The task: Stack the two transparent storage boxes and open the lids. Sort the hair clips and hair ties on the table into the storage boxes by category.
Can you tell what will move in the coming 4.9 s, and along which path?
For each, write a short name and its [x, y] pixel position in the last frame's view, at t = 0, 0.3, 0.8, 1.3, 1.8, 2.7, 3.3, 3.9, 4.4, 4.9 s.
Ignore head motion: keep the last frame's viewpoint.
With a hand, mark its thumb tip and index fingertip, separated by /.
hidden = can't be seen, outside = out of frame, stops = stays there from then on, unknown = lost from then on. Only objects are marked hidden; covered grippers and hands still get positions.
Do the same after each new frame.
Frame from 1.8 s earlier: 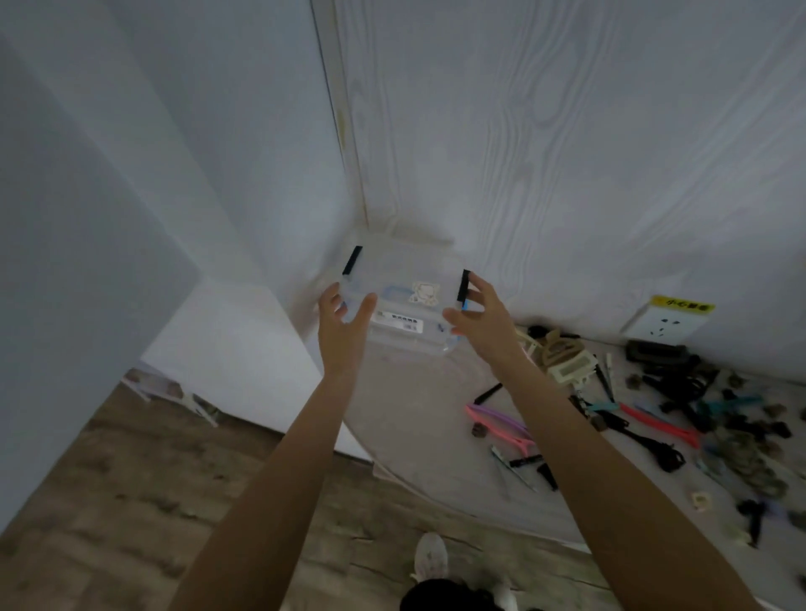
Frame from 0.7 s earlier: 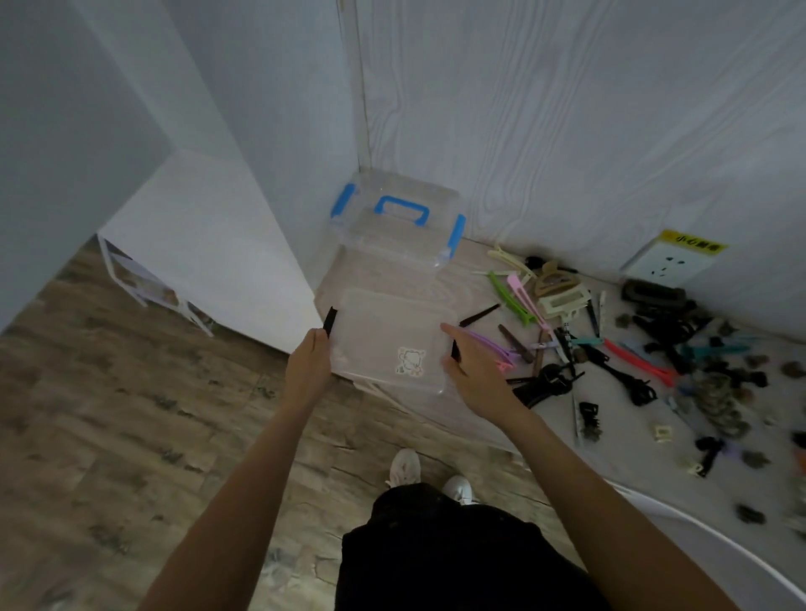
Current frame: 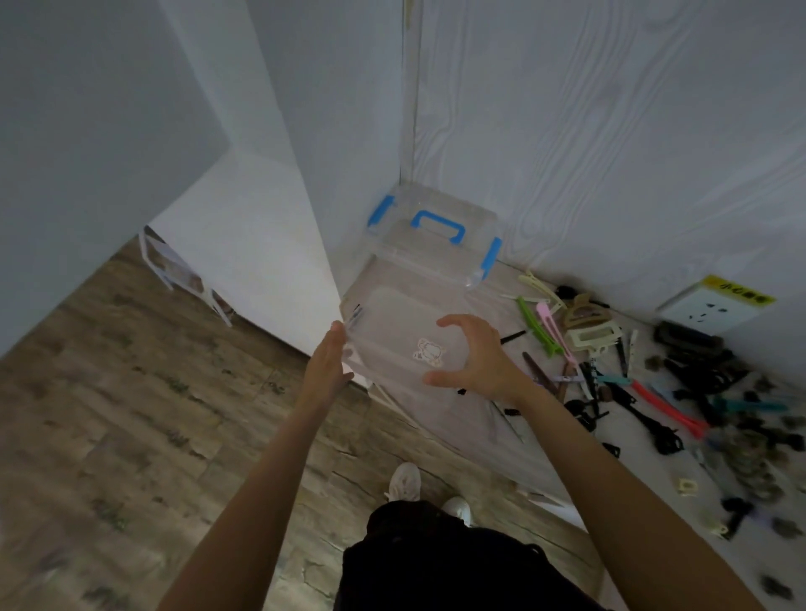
clear box with black latches: [403, 346] [407, 347] [327, 337] [411, 340] stops
clear lid with sticker: [409, 330] [438, 315] [428, 343] hidden hidden hidden hidden hidden hidden hidden
clear box with blue latches: [432, 247] [432, 247] [432, 247] [432, 247] [454, 265] [453, 268] [448, 267] [439, 262] stops
clear lid with blue handle: [436, 228] [436, 228] [436, 228] [436, 228] [459, 252] [477, 203] [459, 219] stops
coral pink long hair clip: [502, 378] [502, 378] [502, 378] [502, 378] [502, 378] [502, 378] [502, 378] [506, 383] [509, 388] [548, 386]
left hand: [340, 319]/[350, 321] [360, 347]/[354, 336] [258, 343]/[260, 333] [351, 290]/[343, 279] [403, 234]/[392, 227] [404, 254]/[399, 237] [419, 267]/[396, 228] [551, 325]/[563, 297] [545, 393]/[508, 355] [633, 395]/[596, 370]
right hand: [420, 376]/[436, 322] [450, 356]/[456, 320] [434, 389]/[457, 338] [491, 281]/[504, 269] [518, 276]/[523, 266] [522, 201]/[523, 197] [494, 287]/[511, 274] [571, 356]/[593, 342] [568, 435]/[614, 411] [713, 465]/[726, 443]

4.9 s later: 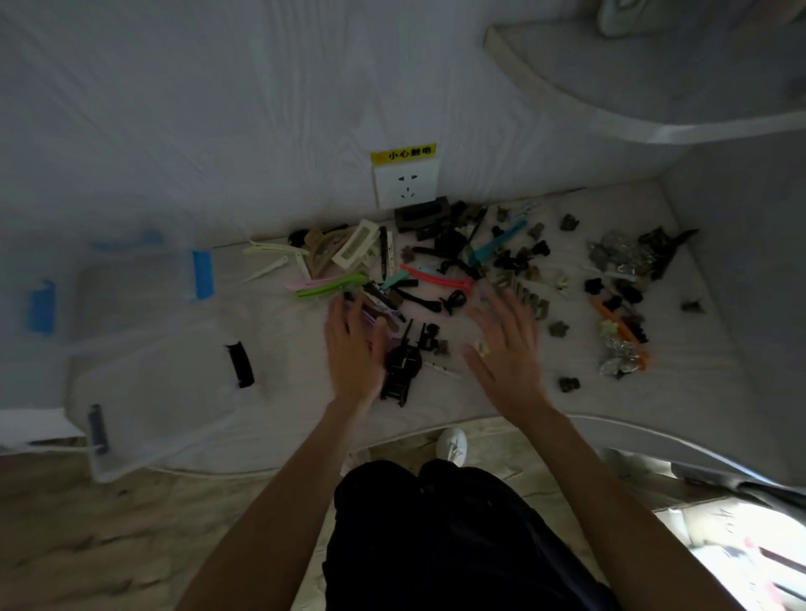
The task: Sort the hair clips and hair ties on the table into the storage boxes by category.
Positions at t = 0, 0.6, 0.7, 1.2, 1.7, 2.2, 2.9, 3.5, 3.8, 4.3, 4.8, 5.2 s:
olive wavy claw clip: [526, 299] [513, 291] [492, 280] [472, 264] [472, 264] [424, 252] [352, 234] [159, 287] [150, 298] stops
dark brown claw clip: [623, 254] [623, 254] [623, 254] [623, 254] hidden hidden [483, 260] [180, 267] [172, 277] [181, 296] stops
tan claw clip: [327, 248] [327, 248] [327, 248] [327, 248] [327, 248] [327, 248] [327, 248] [327, 248] [327, 248] [328, 244] [332, 249] [310, 241]
cream rectangular claw clip: [356, 243] [356, 243] [356, 243] [356, 243] [356, 243] [356, 243] [356, 243] [356, 243] [356, 243] [356, 243] [363, 248] [370, 233]
large black claw clip: [402, 365] [421, 352] [424, 342] [417, 348] stops
coral pink long hair clip: [325, 347] [364, 315] [363, 314] [370, 323] stops
orange long hair clip: [617, 326] [539, 282] [527, 275] [503, 295] stops
left hand: [381, 313]/[361, 300] [457, 364]/[413, 315] [466, 361]/[414, 308] [509, 367]/[511, 318] [505, 350]/[507, 318] [455, 283]/[490, 264] [356, 258]/[347, 227] [120, 277]/[111, 274] [73, 274]/[78, 249] [314, 252]/[304, 224] [324, 242]/[317, 236] [293, 218]/[294, 208]
right hand: [466, 333]/[474, 302] [536, 307]/[545, 292] [507, 300]/[516, 286] [644, 281]/[677, 264] [534, 269]/[537, 245] [526, 254]/[536, 216] [471, 268]/[484, 248] [143, 259]/[169, 234] [145, 275]/[151, 244] [352, 264]/[378, 230] [351, 262]/[371, 238] [358, 247]/[369, 232]

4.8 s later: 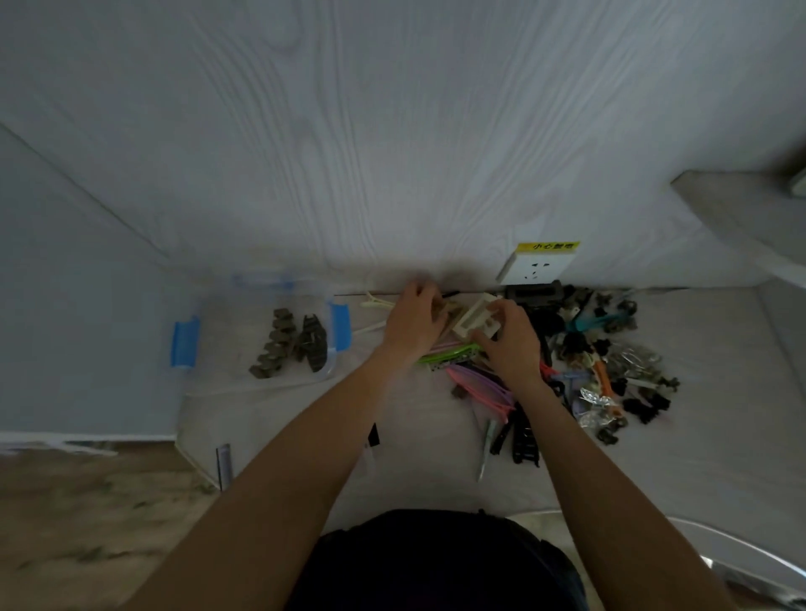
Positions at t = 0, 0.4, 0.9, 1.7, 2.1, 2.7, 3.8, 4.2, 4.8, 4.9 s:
tan claw clip: [443, 312] [440, 309] [224, 314] [238, 358] stops
cream rectangular claw clip: [476, 317] [495, 309] [347, 305] [251, 332] stops
dark rectangular claw clip: [531, 294] [531, 294] [531, 294] [531, 294] [531, 294] [503, 307] [265, 311] hidden hidden hidden
black looped claw clip: hidden hidden hidden [540, 321] [540, 321] [550, 326] [402, 314] [298, 306] [282, 335] [289, 329]
left hand: [448, 309]/[438, 301] [444, 292]/[439, 280] [238, 312]/[223, 295] [336, 314]/[351, 305] [498, 325]/[510, 291] [507, 337]/[505, 285] [280, 319]/[256, 292] [254, 319]/[247, 306] [230, 351]/[240, 349] [220, 352]/[235, 347]
right hand: [469, 332]/[490, 311] [490, 324]/[501, 310] [347, 311]/[364, 292] [414, 325]/[409, 311] [549, 337]/[562, 305] [550, 348]/[563, 319] [410, 328]/[413, 308] [292, 309]/[305, 286] [286, 339]/[292, 314] [302, 341]/[310, 319]

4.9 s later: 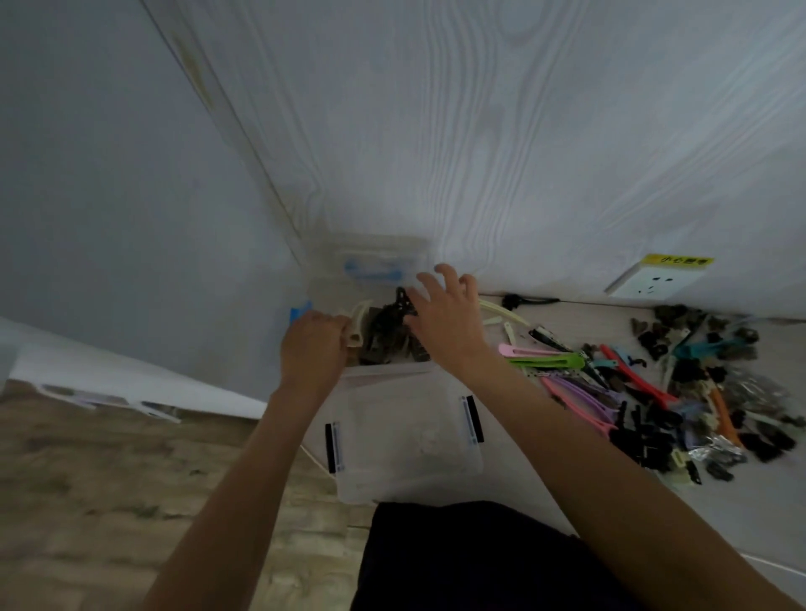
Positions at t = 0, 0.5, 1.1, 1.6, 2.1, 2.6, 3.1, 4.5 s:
large black claw clip: [645, 441] [648, 447] [652, 453] outside [803, 467] [700, 376] [443, 310] [389, 305]
silver metal claw clip: [756, 389] [756, 389] [756, 389] [769, 395] [782, 390] [611, 327] [335, 298] [336, 317]
left hand: [335, 331]/[345, 329] [506, 362]/[515, 344] [664, 444]/[676, 398] [764, 408]/[780, 366] outside [632, 331]/[627, 314] [363, 287]/[330, 271] [326, 321]/[329, 310]
right hand: [410, 330]/[418, 310] [593, 412]/[582, 391] [656, 464]/[652, 440] outside outside [711, 383]/[722, 360] [443, 318]/[447, 291] [394, 336]/[386, 314]

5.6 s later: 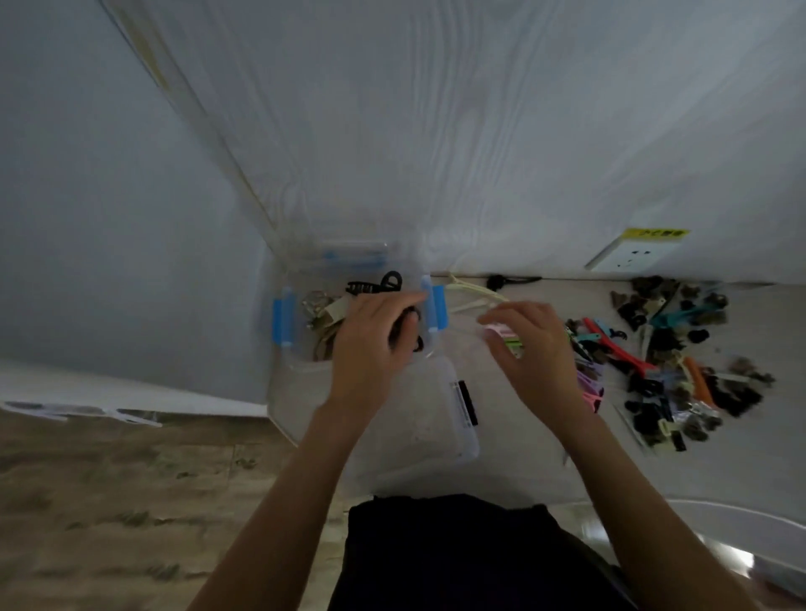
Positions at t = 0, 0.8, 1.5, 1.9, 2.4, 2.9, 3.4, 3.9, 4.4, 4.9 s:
coral pink long hair clip: [584, 386] [584, 386] [577, 394] [569, 394] [540, 336] [486, 313] [409, 377] [377, 390] stops
purple long hair clip: [581, 374] [581, 374] [581, 374] [581, 374] [572, 373] [576, 347] [461, 353] [387, 417] hidden hidden
slim black hair clip: [589, 415] [589, 415] [596, 374] [600, 350] [591, 344] [589, 352] [490, 342] [401, 398] [378, 431] [378, 431]
left hand: [411, 310]/[417, 292] [568, 438]/[569, 395] [556, 384]/[554, 368] [553, 419]/[557, 392] [537, 352]/[523, 346] [492, 330]/[481, 337] [412, 416]/[404, 390] [364, 399]/[357, 385] [529, 362]/[535, 329] [520, 347]/[526, 325]
right hand: [492, 328]/[486, 318] [638, 414]/[630, 402] [604, 412]/[600, 411] [606, 354]/[602, 346] [578, 373]/[590, 363] [577, 360]/[589, 371] [494, 351]/[495, 369] [400, 401]/[401, 377] [592, 380]/[587, 367] [604, 386]/[597, 375]

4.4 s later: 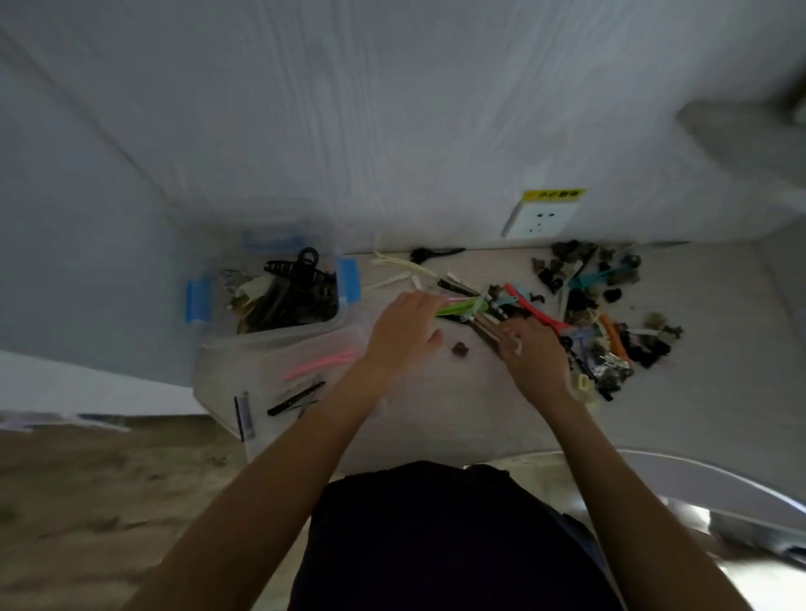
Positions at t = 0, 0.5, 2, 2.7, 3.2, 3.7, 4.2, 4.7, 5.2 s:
green long hair clip: [461, 306] [461, 308] [334, 322] [325, 414] stops
light pink long hair clip: hidden hidden [353, 315] [311, 407] stops
cream long hair clip: [403, 265] [403, 265] [403, 265] [403, 265] [403, 265] [422, 273] [435, 290] [429, 295] [422, 280]
slim black hair clip: [453, 287] [453, 287] [453, 287] [453, 287] [453, 287] [453, 287] [459, 288] [464, 299] [475, 263]
left hand: [439, 326]/[445, 295] [441, 315]/[448, 295] [359, 329]/[361, 301] [258, 364]/[262, 349] [407, 306]/[418, 275] [400, 271]/[401, 252] [436, 299]/[417, 296] [423, 311]/[412, 302] [427, 296]/[414, 296]
right hand: [506, 341]/[504, 329] [521, 347]/[516, 338] [484, 318]/[482, 324] [306, 355]/[313, 351] [464, 316]/[459, 307] [479, 322]/[486, 308] [461, 289]/[466, 279] [468, 310]/[473, 291] [475, 268]/[480, 270]

